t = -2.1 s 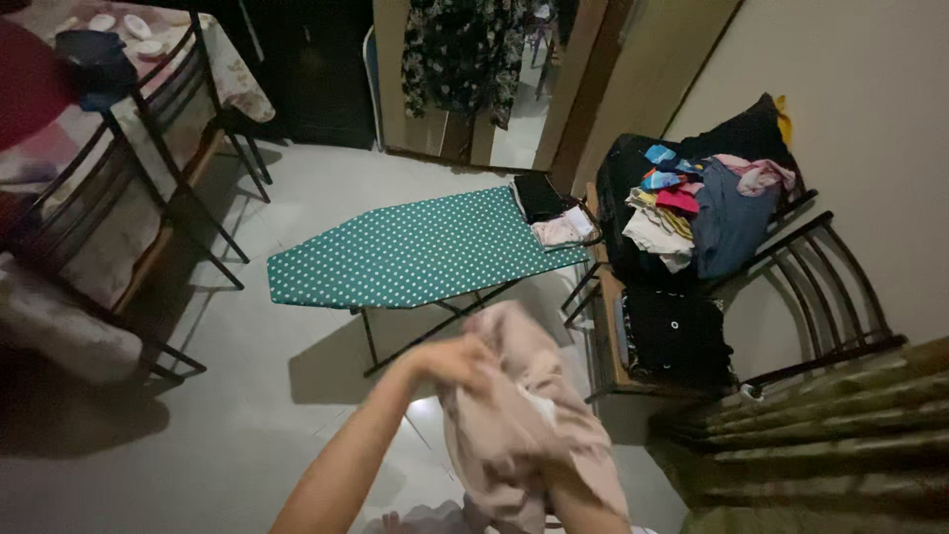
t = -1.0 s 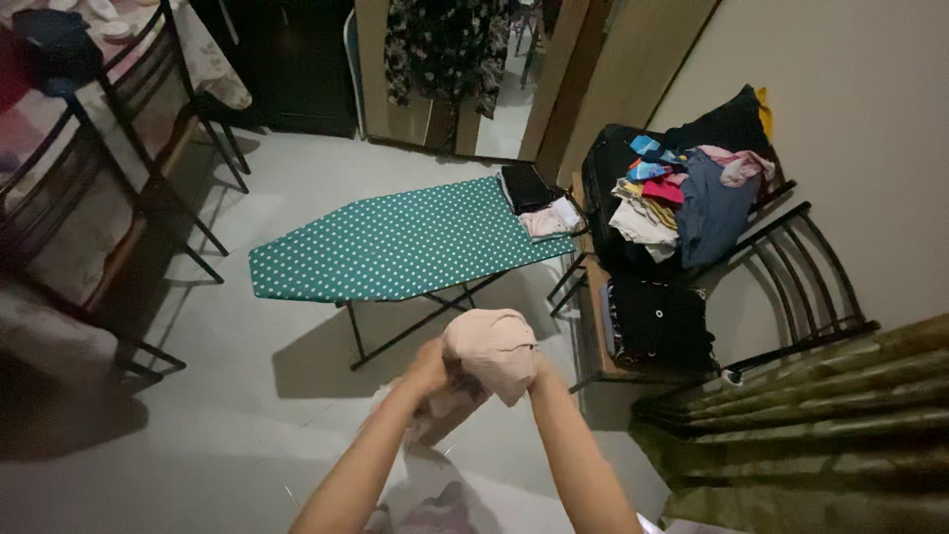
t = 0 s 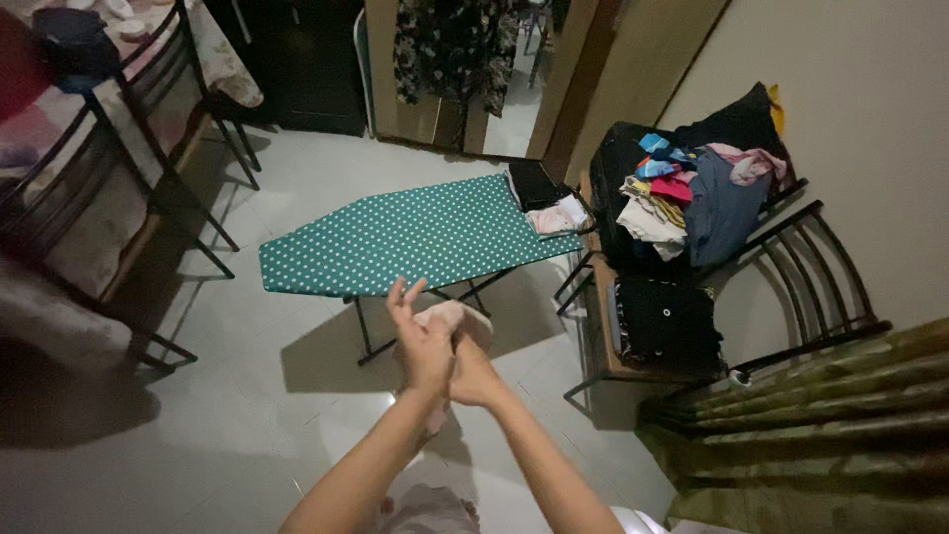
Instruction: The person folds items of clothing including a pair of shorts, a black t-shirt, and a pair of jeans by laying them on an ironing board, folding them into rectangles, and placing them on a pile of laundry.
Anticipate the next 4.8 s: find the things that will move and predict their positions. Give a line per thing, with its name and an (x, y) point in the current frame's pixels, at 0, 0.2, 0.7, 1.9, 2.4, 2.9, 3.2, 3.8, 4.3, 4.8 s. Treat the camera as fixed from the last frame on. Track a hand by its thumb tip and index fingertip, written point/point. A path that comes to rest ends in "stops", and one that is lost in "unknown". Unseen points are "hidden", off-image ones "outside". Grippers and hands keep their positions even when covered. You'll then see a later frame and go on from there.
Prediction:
light pink pants: (457, 329) (448, 306) (427, 286) (481, 328) (483, 333) (496, 333) (498, 330) (513, 364) (506, 410) (502, 384)
left hand: (436, 315)/(399, 280) (429, 300)/(400, 267) (488, 313)/(512, 317) (397, 271)/(396, 258) (398, 279)/(388, 257) (397, 265)/(405, 253) (381, 272)/(389, 256) (378, 311)/(394, 288) (369, 354)/(365, 325) (507, 328)/(511, 314)
right hand: (428, 372)/(440, 325) (451, 352)/(456, 339) (457, 351)/(461, 316) (563, 305)/(557, 302) (586, 298)/(589, 280) (610, 289)/(614, 278) (598, 306)/(600, 279) (638, 337)/(635, 324) (680, 403)/(668, 388) (519, 335)/(523, 332)

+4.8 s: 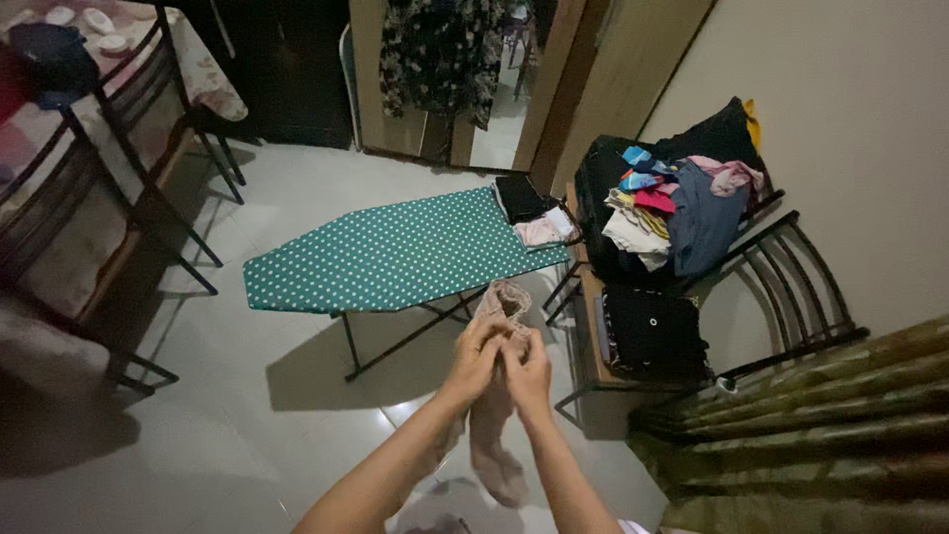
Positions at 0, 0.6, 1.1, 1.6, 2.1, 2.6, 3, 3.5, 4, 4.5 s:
light pink pants: (494, 393) (480, 339) (478, 363) (526, 332) (524, 330) (497, 348) (471, 348) (481, 333) (469, 346) (453, 368)
left hand: (497, 337)/(501, 323) (475, 324)/(490, 293) (476, 330)/(457, 285) (496, 361)/(491, 338) (482, 372)/(490, 336) (474, 327)/(465, 316) (449, 335)/(450, 304) (450, 334)/(446, 296) (461, 342)/(434, 263) (450, 313)/(439, 297)
right hand: (509, 344)/(514, 341) (485, 332)/(503, 298) (491, 290)/(517, 261) (509, 276)/(540, 250) (561, 267)/(617, 250) (577, 301)/(587, 283) (526, 325)/(541, 329) (517, 331)/(553, 272) (520, 317)/(555, 273) (501, 328)/(511, 321)

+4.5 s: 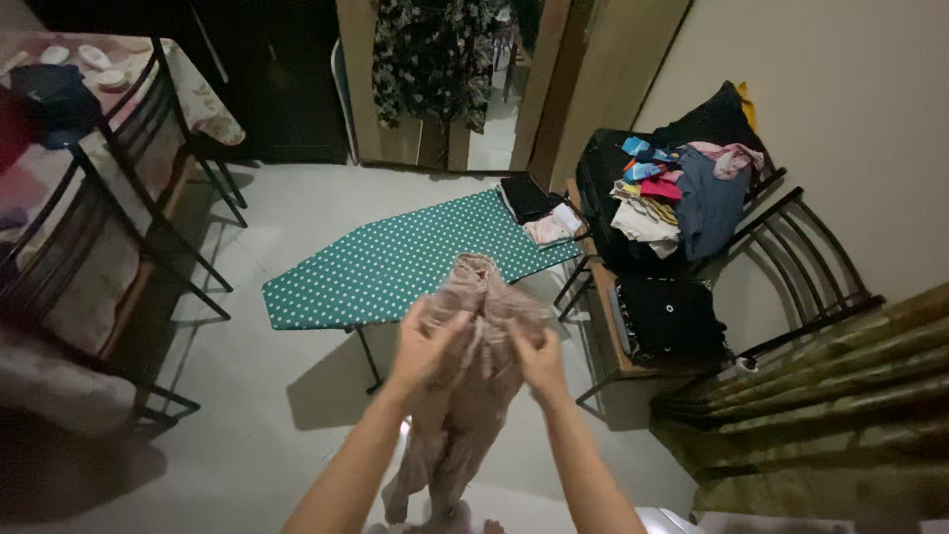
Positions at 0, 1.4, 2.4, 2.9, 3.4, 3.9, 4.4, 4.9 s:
light pink pants: (467, 371) (490, 376) (480, 331) (450, 345) (464, 287) (452, 235) (447, 225) (436, 215)
left hand: (462, 317)/(449, 301) (391, 332)/(385, 305) (469, 322)/(467, 273) (442, 352)/(428, 274) (426, 376)/(428, 351) (423, 310)/(431, 313) (415, 182)/(435, 188) (414, 215)/(422, 215)
right hand: (512, 328)/(521, 321) (605, 355)/(615, 339) (482, 331)/(504, 295) (446, 299)/(494, 265) (438, 206)/(487, 157) (466, 121)/(494, 90) (487, 237)/(462, 242) (463, 189)/(464, 187)

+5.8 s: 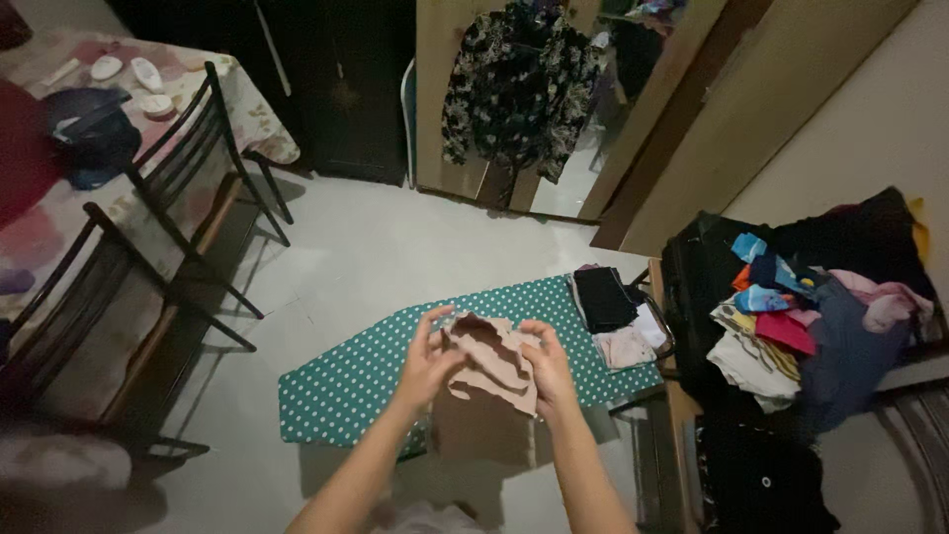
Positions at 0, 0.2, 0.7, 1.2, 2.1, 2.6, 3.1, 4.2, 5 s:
light pink pants: (486, 393) (487, 394) (505, 393) (500, 417) (521, 475) outside outside outside outside
left hand: (465, 364)/(451, 310) (457, 377)/(443, 334) (490, 364)/(479, 333) (492, 383)/(500, 368) (485, 440)/(507, 433) outside outside outside outside
right hand: (520, 345)/(533, 323) (523, 345)/(516, 331) (538, 347)/(520, 337) (539, 350)/(541, 322) (573, 495)/(591, 464) outside outside outside outside

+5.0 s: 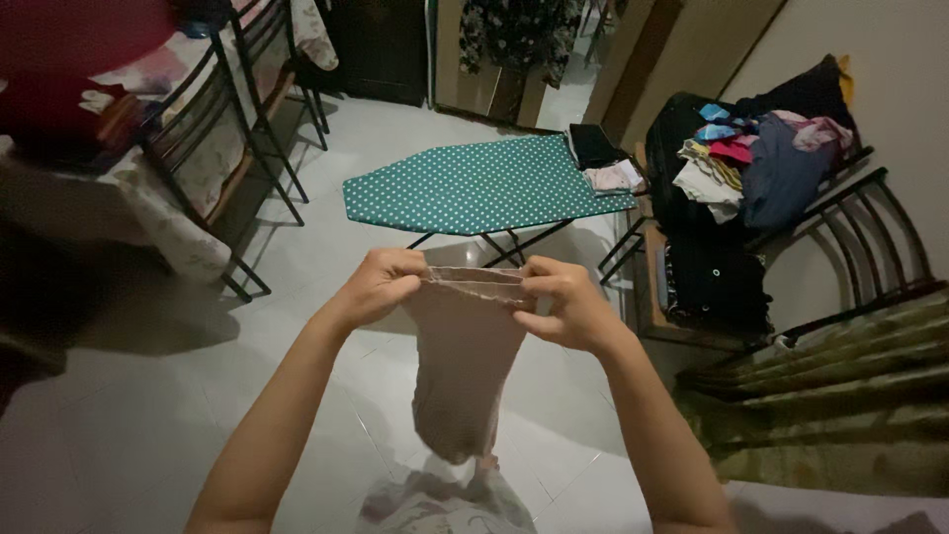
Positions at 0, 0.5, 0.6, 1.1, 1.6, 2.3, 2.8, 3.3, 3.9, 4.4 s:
light pink pants: (463, 359) (443, 384) (442, 378) (437, 332) (462, 329) (454, 268) (467, 162) (453, 23) (490, 153) (509, 170)
left hand: (410, 285)/(420, 286) (483, 316)/(482, 273) (497, 302)/(483, 279) (496, 253)/(449, 254) (542, 237)/(487, 235) (409, 109)/(370, 137) (369, 33)/(347, 52) outside (540, 141)/(519, 142) (559, 183)/(546, 184)
right hand: (521, 316)/(529, 307) (476, 321)/(482, 307) (508, 311)/(514, 299) (472, 389)/(479, 380) (472, 367)/(477, 352) (557, 345)/(558, 337) (597, 201)/(601, 194) (581, 45)/(575, 48) (508, 182)/(502, 169) (523, 207)/(507, 188)

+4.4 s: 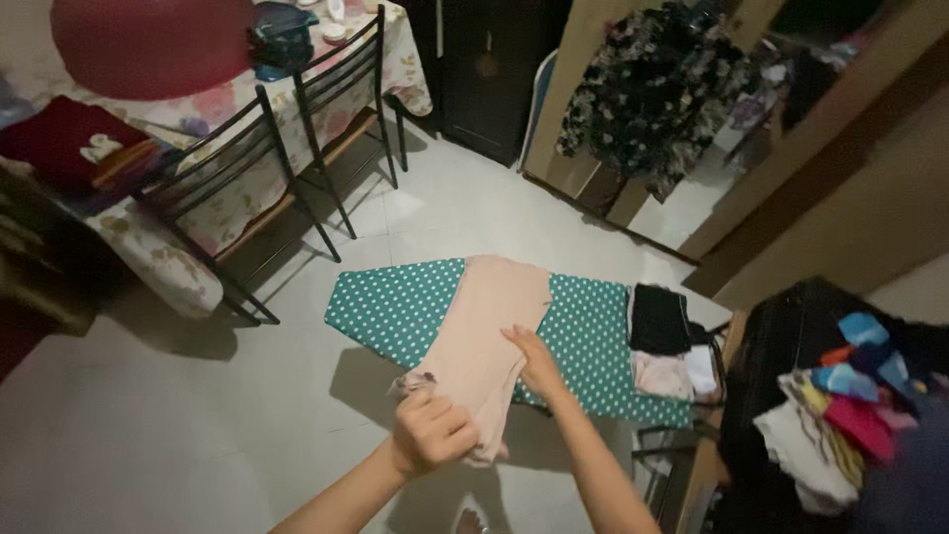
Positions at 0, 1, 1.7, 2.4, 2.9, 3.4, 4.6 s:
light pink pants: (482, 341) (460, 363) (481, 389) (484, 394) (484, 401) (487, 405) (481, 414)
left hand: (481, 442)/(456, 441) (446, 506)/(443, 499) (458, 370)/(460, 364) (460, 398)/(457, 382) (459, 439)/(450, 415) (462, 416)/(457, 423) (483, 440)/(479, 395)
right hand: (515, 362)/(504, 333) (436, 475)/(430, 442) (470, 511)/(465, 472) outside/(476, 497) outside/(460, 528) outside outside

